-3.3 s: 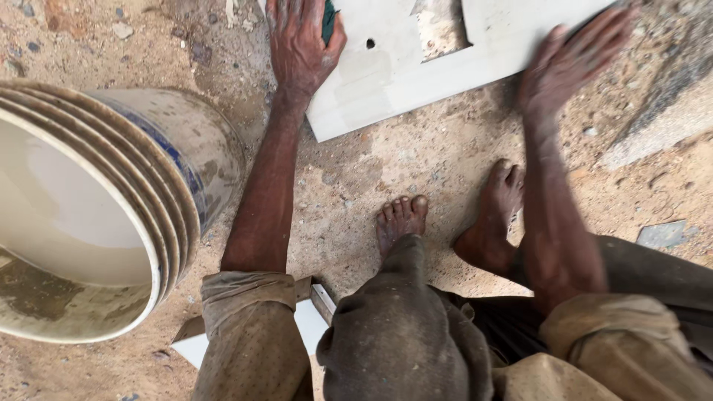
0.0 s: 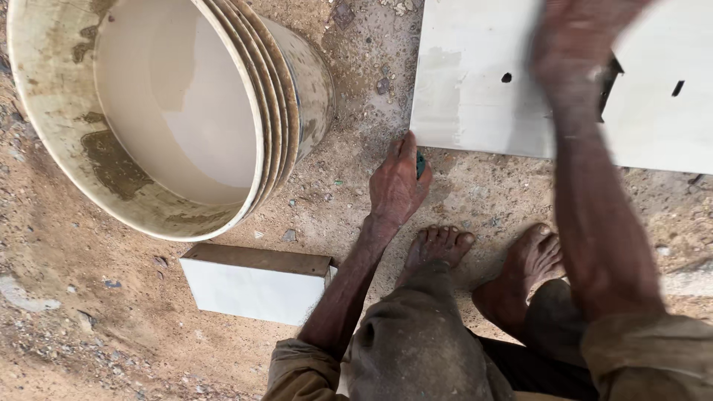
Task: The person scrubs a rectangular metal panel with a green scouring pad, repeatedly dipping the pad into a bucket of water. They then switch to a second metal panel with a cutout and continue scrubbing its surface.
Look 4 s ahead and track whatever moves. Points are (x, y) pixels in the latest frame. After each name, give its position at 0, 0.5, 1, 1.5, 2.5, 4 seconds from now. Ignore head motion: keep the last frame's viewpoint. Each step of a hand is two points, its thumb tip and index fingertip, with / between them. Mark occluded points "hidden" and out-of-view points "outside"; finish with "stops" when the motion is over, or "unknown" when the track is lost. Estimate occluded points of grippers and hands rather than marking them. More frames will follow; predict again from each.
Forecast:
green scouring pad: (420, 166) (420, 165) (401, 160) (371, 126) (385, 111) (403, 154)
dark gray sandpaper piece: hidden hidden (455, 84) (502, 120) (692, 161) (470, 78)
left hand: (425, 165)/(406, 134) (427, 167)/(408, 133) (409, 168)/(403, 140) (393, 126)/(381, 99) (402, 103)/(400, 81) (416, 154)/(409, 125)

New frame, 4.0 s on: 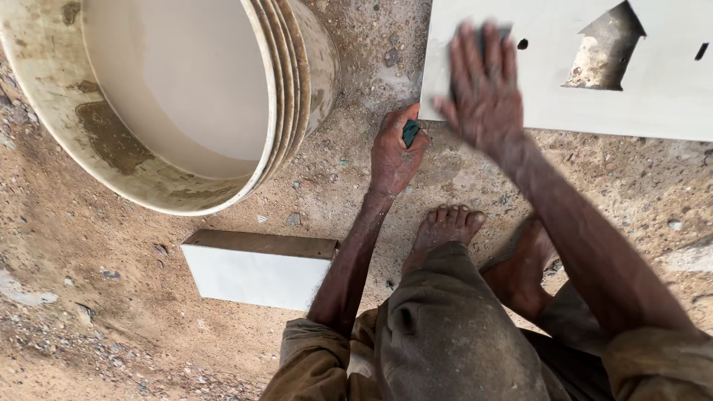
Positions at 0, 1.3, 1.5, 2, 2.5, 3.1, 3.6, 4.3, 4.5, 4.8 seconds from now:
green scouring pad: (410, 134) (415, 136) (420, 139) (419, 132) (428, 123) (431, 126) (431, 128) (433, 132) (430, 131) (424, 129)
dark gray sandpaper piece: (481, 50) (443, 51) outside (476, 3) (485, 26) outside outside outside (483, 78) outside
left hand: (423, 134)/(416, 103) (432, 141)/(412, 105) (433, 145)/(419, 110) (431, 136)/(420, 112) (440, 123)/(422, 89) (438, 131)/(421, 90) (439, 134)/(420, 89) (440, 137)/(422, 95) stops
right hand: (436, 93)/(461, 32) (416, 84)/(412, 22) (427, 56)/outside (428, 10)/outside (452, 69)/(464, 3) (498, 49)/outside outside (476, 58)/outside (452, 91)/(471, 28) (443, 76)/(464, 9)

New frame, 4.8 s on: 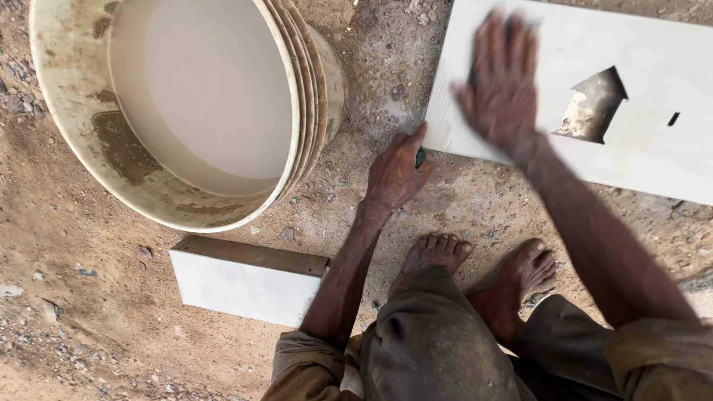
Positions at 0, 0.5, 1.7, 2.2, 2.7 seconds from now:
green scouring pad: (420, 157) (398, 164) (477, 88) stops
dark gray sandpaper piece: (501, 47) (450, 124) (525, 127) (557, 49) (611, 78)
left hand: (430, 167)/(420, 127) (414, 169)/(408, 145) (481, 81)/(492, 64) stops
right hand: (443, 112)/(466, 54) (435, 148)/(433, 93) (488, 113)/(543, 80) (503, 78)/(552, 47) (561, 106)/(608, 66)

